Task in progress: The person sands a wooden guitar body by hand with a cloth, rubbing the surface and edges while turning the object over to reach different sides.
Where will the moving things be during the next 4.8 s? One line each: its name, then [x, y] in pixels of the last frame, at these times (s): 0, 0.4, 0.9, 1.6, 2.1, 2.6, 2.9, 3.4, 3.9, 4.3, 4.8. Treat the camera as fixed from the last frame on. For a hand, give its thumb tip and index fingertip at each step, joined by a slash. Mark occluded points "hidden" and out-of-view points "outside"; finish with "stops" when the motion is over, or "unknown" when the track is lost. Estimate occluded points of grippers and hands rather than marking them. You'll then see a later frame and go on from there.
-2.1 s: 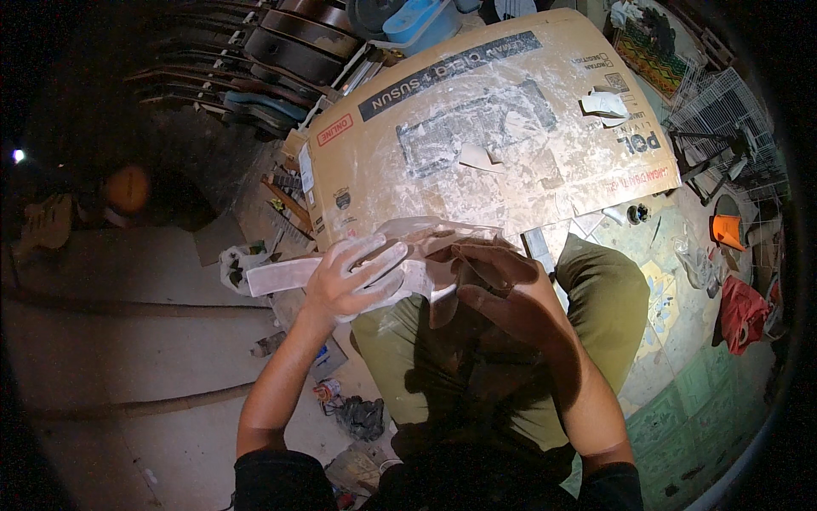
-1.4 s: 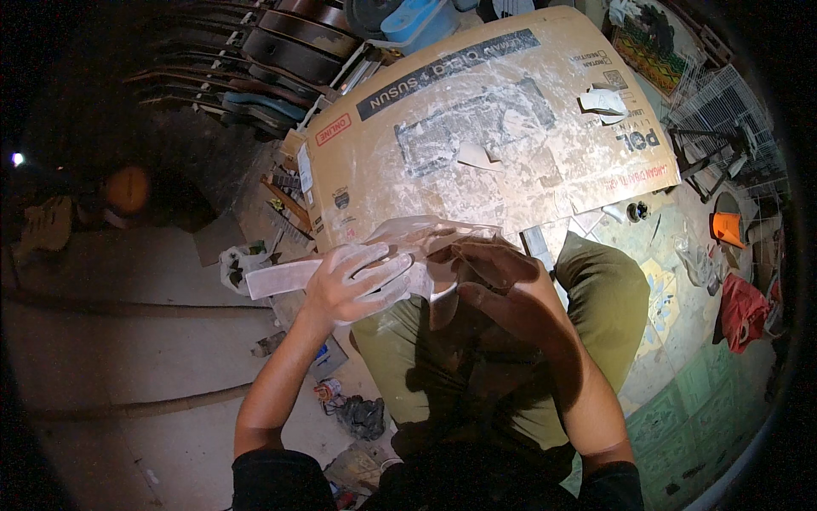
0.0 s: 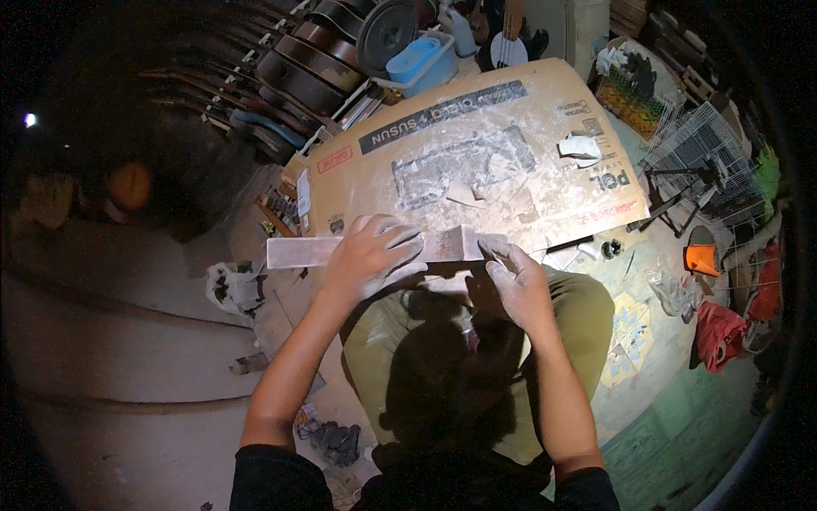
wooden guitar body: [428, 247] [437, 241] [411, 253] [409, 237] [398, 234] [391, 230] [391, 226] [394, 219] [390, 220] [398, 221] [396, 225]
small sanding cloth: [492, 243] [519, 232] [496, 232] [534, 221] [493, 247] [444, 241] [448, 241] [498, 212] [478, 224] [469, 230] [467, 226]
left hand: [406, 263]/[415, 244] [432, 264]/[432, 233] [395, 280]/[369, 271] [365, 193]/[347, 180] [411, 223]/[381, 173] [416, 235]/[382, 208] [416, 228]/[383, 205] [418, 227]/[381, 204] [410, 231]/[394, 201] [412, 232]/[393, 206] [414, 231]/[393, 208]
right hand: [492, 265]/[490, 245] [521, 244]/[517, 225] [486, 238]/[497, 207] [529, 224]/[533, 199] [494, 251]/[493, 224] [448, 257]/[441, 229] [461, 250]/[458, 221] [503, 223]/[490, 192] [483, 216]/[488, 200] [464, 217]/[475, 220] [465, 207]/[474, 210]

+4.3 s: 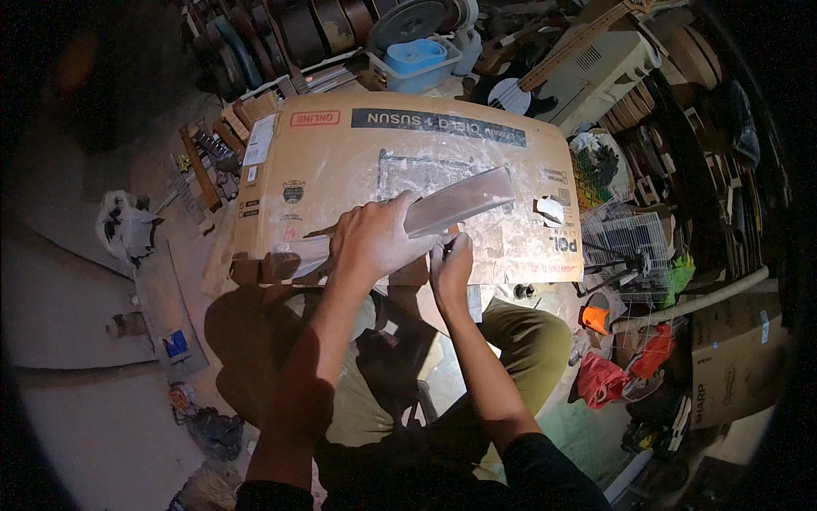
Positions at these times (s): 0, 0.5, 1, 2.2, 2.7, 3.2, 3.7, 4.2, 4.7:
wooden guitar body: [411, 224] [407, 226] [410, 223] [406, 234] [396, 237] [405, 238] [406, 239] [390, 236] [383, 234]
small sanding cloth: [444, 248] [447, 244] [455, 232] [444, 245] [443, 242] [462, 243] [439, 248] [421, 252] [417, 245]
left hand: [430, 241]/[406, 204] [432, 242]/[405, 206] [429, 236]/[401, 203] [433, 249]/[400, 215] [424, 255]/[386, 217] [418, 256]/[385, 217] [418, 256]/[389, 214] [393, 253]/[368, 220] [390, 252]/[366, 220]
right hand: [445, 234]/[452, 241] [452, 226]/[458, 232] [455, 224]/[456, 232] [446, 245]/[451, 252] [436, 244]/[443, 255] [433, 246]/[440, 258] [434, 245]/[442, 259] [436, 236]/[443, 241] [443, 231]/[455, 230]

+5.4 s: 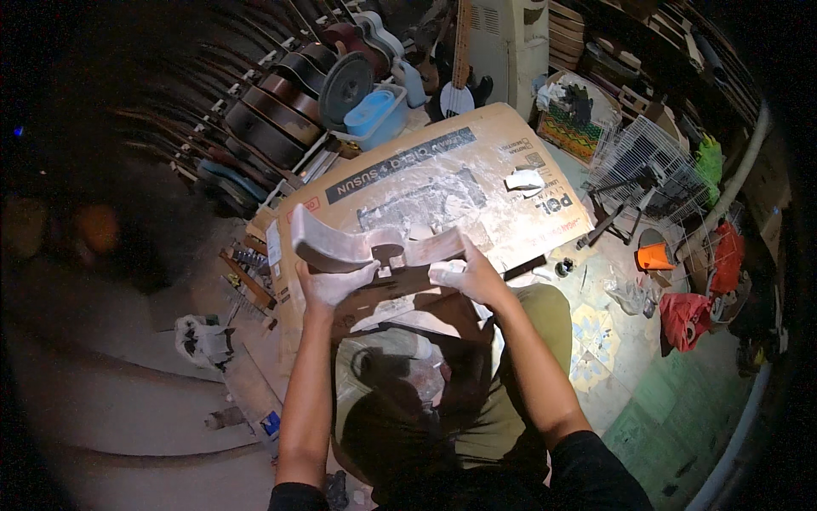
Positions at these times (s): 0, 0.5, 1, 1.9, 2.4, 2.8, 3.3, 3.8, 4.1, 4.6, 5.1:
wooden guitar body: [386, 259] [364, 245] [354, 246] [365, 250] [377, 240] [389, 265] [401, 274] [377, 274] [374, 273] [379, 274] [385, 273]
small sanding cloth: [448, 268] [423, 286] [414, 301] [421, 299] [443, 289] [422, 308] [377, 318] [352, 318] [346, 316] [351, 321] [354, 327]
left hand: [374, 259]/[350, 239] [345, 221]/[327, 213] [300, 199]/[283, 186] [330, 282]/[311, 273] [314, 270]/[310, 256] [338, 297]/[341, 297] [348, 324]/[353, 318] [333, 317]/[345, 317] [333, 318]/[346, 318] [337, 317]/[347, 318] [338, 321]/[350, 318]
right hand: [434, 270]/[451, 235] [411, 294]/[436, 263] [404, 308]/[415, 271] [425, 295]/[424, 287] [444, 292]/[450, 270] [416, 324]/[423, 300] [390, 331]/[377, 315] [378, 343]/[349, 323] [375, 345]/[343, 323] [381, 358]/[349, 329] [386, 352]/[351, 330]

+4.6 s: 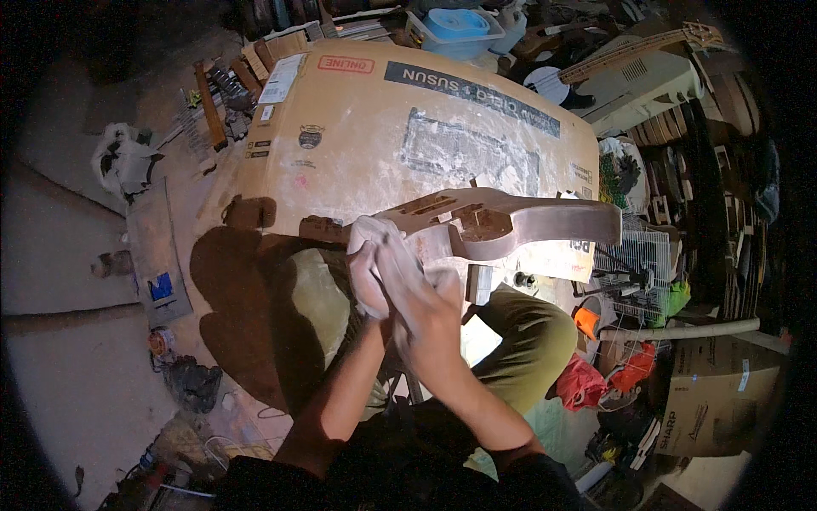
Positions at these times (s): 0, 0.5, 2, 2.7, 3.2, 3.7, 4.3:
small sanding cloth: [384, 253] [390, 266] [412, 240] [427, 272] [405, 249] [397, 246] [405, 261]
left hand: [372, 240]/[381, 247] [368, 245]/[382, 247] [380, 250]/[387, 240] [388, 244]/[382, 235] [371, 250]/[369, 235] [376, 249]/[369, 234] [378, 248]/[365, 236]
right hand: [399, 317]/[384, 268] [413, 316]/[390, 272] [413, 291]/[405, 248] [436, 312]/[435, 272] [414, 298]/[414, 250] stops

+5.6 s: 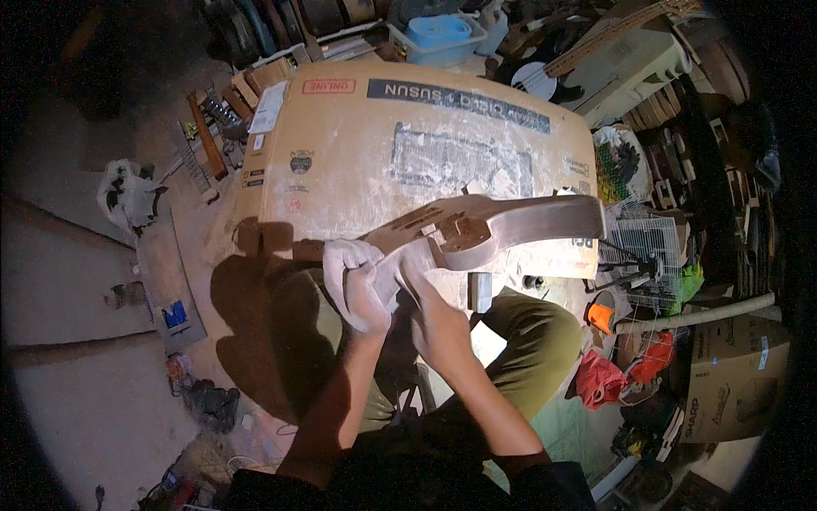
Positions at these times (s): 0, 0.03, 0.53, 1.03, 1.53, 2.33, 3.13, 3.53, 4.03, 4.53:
small sanding cloth: [405, 273] [410, 283] [388, 282] [386, 276] [380, 278] [392, 276] [383, 283] [375, 288] [373, 284] [390, 275]
left hand: [368, 268]/[362, 258] [367, 268]/[362, 258] [354, 277]/[369, 275] [354, 273]/[367, 276] [352, 273]/[365, 277] [350, 262]/[361, 266] [330, 264]/[340, 260] [337, 265]/[344, 259] [339, 262]/[344, 252] [337, 259]/[342, 251]
right hand: [423, 318]/[413, 266] [430, 322]/[420, 273] [409, 324]/[391, 288] [408, 315]/[387, 278] [404, 312]/[385, 276] [407, 317]/[386, 276] [393, 322]/[370, 289] [394, 327]/[371, 294] [390, 324]/[369, 288] [397, 303]/[378, 273]

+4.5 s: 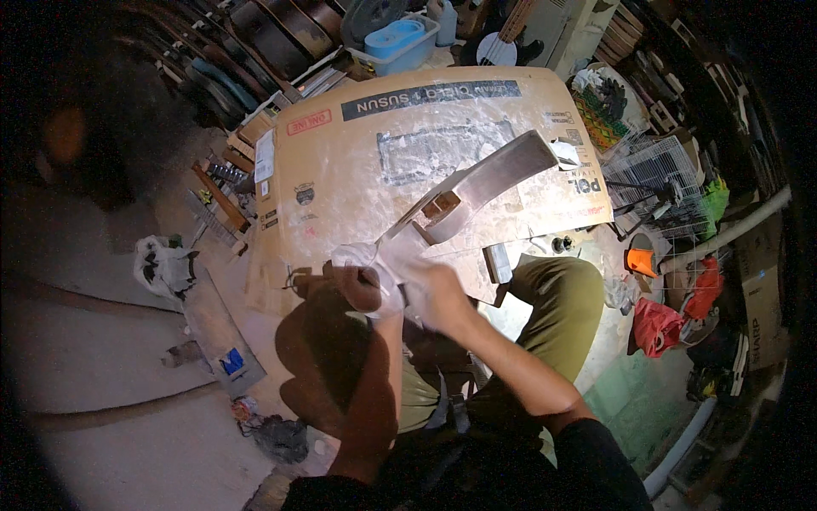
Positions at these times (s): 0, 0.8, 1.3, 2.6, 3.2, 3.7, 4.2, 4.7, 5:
wooden guitar body: [434, 211] [410, 190] [398, 181] [394, 181] [400, 187] [400, 185] [406, 188] [415, 193] [424, 211]
small sanding cloth: [397, 264] [459, 262] [447, 264] [451, 265] [449, 267] [450, 269] [445, 270] [448, 263] [418, 277]
left hand: [357, 267]/[360, 259] [321, 212]/[322, 213] [347, 234]/[338, 203] [335, 223]/[340, 200] [341, 224]/[350, 195] [339, 231]/[353, 196] [346, 235]/[358, 202] [373, 245]/[335, 200] [397, 262]/[374, 231]
right hand: [411, 289]/[384, 265] [473, 279]/[455, 250] [463, 274]/[449, 257] [463, 273]/[452, 260] [462, 277]/[449, 261] [465, 279]/[452, 265] [459, 277]/[448, 268] [468, 278]/[448, 253] [443, 303]/[418, 279]

